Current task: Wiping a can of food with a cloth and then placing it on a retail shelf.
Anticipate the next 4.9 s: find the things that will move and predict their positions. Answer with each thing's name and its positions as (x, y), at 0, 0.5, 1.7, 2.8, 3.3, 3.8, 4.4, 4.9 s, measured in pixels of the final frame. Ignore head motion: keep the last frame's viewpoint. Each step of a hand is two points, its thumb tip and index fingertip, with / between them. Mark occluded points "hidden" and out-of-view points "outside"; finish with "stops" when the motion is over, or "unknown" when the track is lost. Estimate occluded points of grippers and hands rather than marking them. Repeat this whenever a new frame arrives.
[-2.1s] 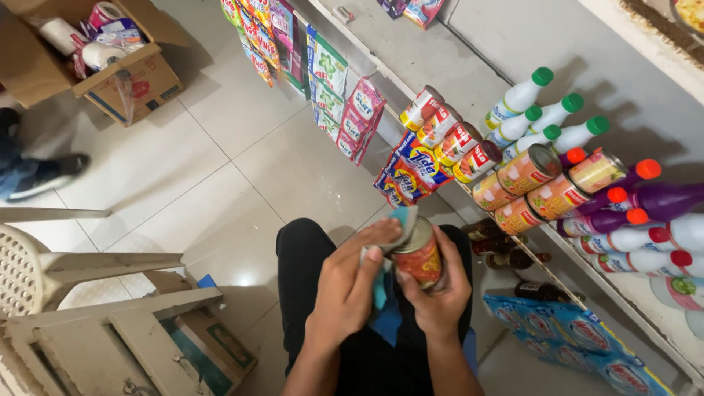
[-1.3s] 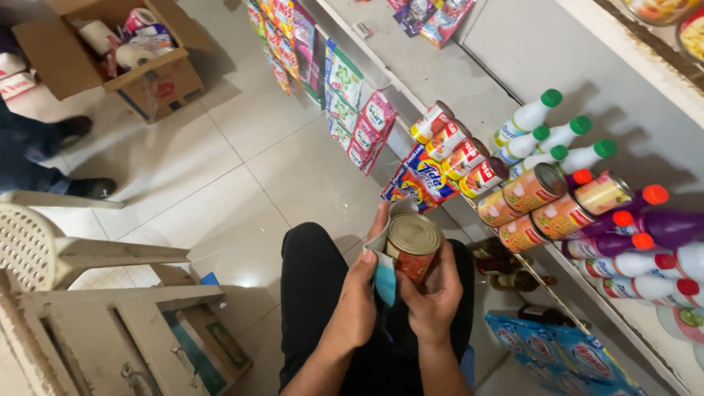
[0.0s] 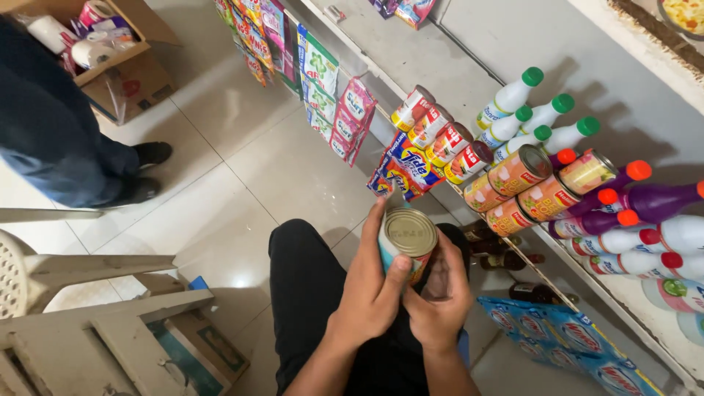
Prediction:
red corned beef can: (408, 244) (403, 261) (407, 245) (406, 249) (414, 259) (416, 257) (423, 250) (442, 247)
blue and grey cloth: (389, 251) (381, 244) (391, 255) (389, 257) (395, 256) (395, 260) (403, 247) (414, 248)
left hand: (404, 258)/(382, 204) (375, 242)/(393, 213) (394, 251)/(391, 213) (388, 249)/(392, 214) (387, 243)/(400, 205) (390, 241)/(407, 208) (399, 246)/(409, 205) (407, 235)/(432, 251)
right hand: (397, 282)/(434, 234) (404, 291)/(421, 238) (402, 283)/(429, 232) (400, 287)/(427, 233) (398, 285)/(431, 233) (413, 285)/(432, 233) (396, 279)/(429, 234) (413, 274)/(457, 235)

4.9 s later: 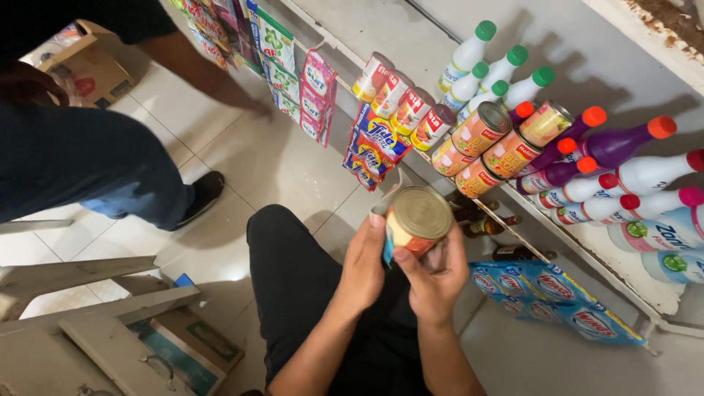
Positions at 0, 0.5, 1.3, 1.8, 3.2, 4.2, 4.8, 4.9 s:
red corned beef can: (417, 222) (412, 223) (415, 224) (400, 231) (391, 232) (394, 228) (397, 228) (405, 215)
blue and grey cloth: (387, 225) (370, 225) (364, 227) (359, 227) (365, 220) (362, 220) (364, 219) (369, 215)
left hand: (379, 212)/(406, 226) (353, 207)/(379, 223) (348, 205)/(369, 230) (341, 213)/(372, 219) (357, 227)/(371, 189) (354, 225)/(373, 191) (358, 226)/(373, 190) (359, 229)/(375, 193)
right hand: (389, 252)/(432, 208) (377, 248)/(443, 204) (384, 242)/(454, 208) (374, 254)/(427, 214) (362, 263)/(407, 205) (383, 258)/(406, 196) (383, 257)/(413, 197) (388, 248)/(422, 192)

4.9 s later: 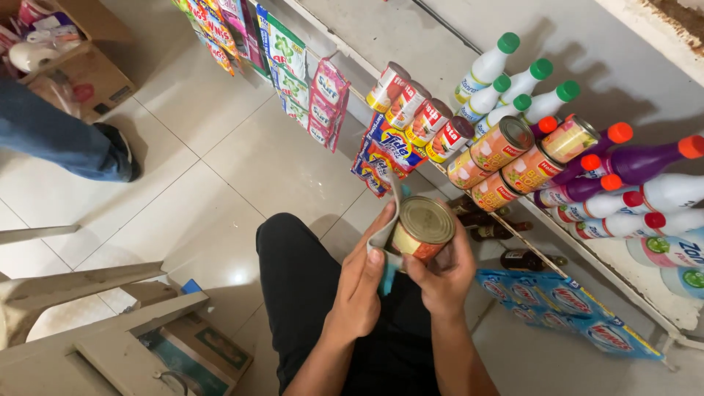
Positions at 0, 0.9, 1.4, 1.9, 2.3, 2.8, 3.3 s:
red corned beef can: (420, 231) (415, 239) (420, 243) (421, 234) (462, 216) (490, 176) (520, 170)
blue and grey cloth: (387, 233) (389, 237) (394, 239) (397, 228) (441, 200) (460, 167) (497, 161)
left hand: (378, 249)/(392, 210) (383, 247)/(393, 207) (387, 249)/(395, 205) (390, 235)/(396, 193) (437, 212)/(445, 161) (451, 183)/(475, 137) (486, 177)/(506, 121)
right hand: (403, 265)/(437, 207) (408, 258)/(434, 217) (397, 268)/(431, 223) (413, 254)/(432, 217) (469, 235)/(489, 192) (493, 200)/(519, 157) (524, 195)/(556, 145)

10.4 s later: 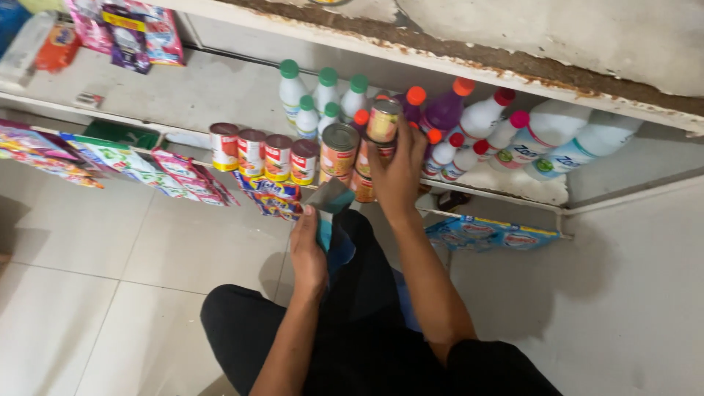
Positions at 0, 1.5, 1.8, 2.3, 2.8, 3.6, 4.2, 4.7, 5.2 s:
blue and grey cloth: (328, 211) (337, 206) (341, 191) (340, 186) (306, 237) (278, 272) (288, 285) stops
small yellow can: (383, 121) (469, 34) (432, 138) (361, 200) (315, 221) (289, 279) (300, 275) stops
left hand: (308, 208)/(326, 216) (312, 208)/(337, 208) (316, 203)/(334, 190) (327, 208)/(351, 200) (297, 247)/(296, 208) (272, 294)/(265, 257) (295, 295)/(277, 257) (292, 295)/(281, 259) (291, 300)/(274, 261)
right hand: (368, 145)/(397, 117) (440, 51)/(510, 22) (409, 157)/(468, 124) (358, 220)/(378, 170) (325, 245)/(326, 196) (308, 293)/(299, 254) (326, 293)/(311, 257) stops

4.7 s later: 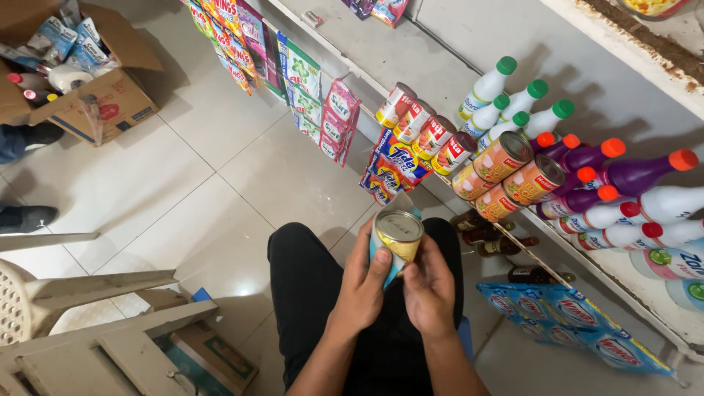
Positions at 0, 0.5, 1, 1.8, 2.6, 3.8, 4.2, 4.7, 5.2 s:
blue and grey cloth: (386, 242) (386, 243) (389, 234) (382, 232) (377, 229) (379, 228) (381, 231) (381, 230) (385, 235)
small yellow can: (398, 236) (397, 240) (398, 247) (396, 246) (391, 249) (393, 245) (392, 248) (398, 254) (398, 257)
left hand: (389, 252)/(389, 216) (387, 255)/(383, 213) (388, 258)/(390, 219) (387, 256)/(389, 217) (385, 259)/(382, 211) (392, 256)/(372, 205) (391, 257)/(380, 209) (388, 258)/(382, 216) (381, 259)/(398, 232)
right hand: (408, 273)/(410, 230) (408, 271)/(406, 232) (403, 278)/(408, 235) (400, 277)/(422, 242) (398, 280)/(415, 238) (391, 274)/(412, 234) (392, 281)/(409, 237) (415, 276)/(413, 236) (415, 277)/(407, 239)

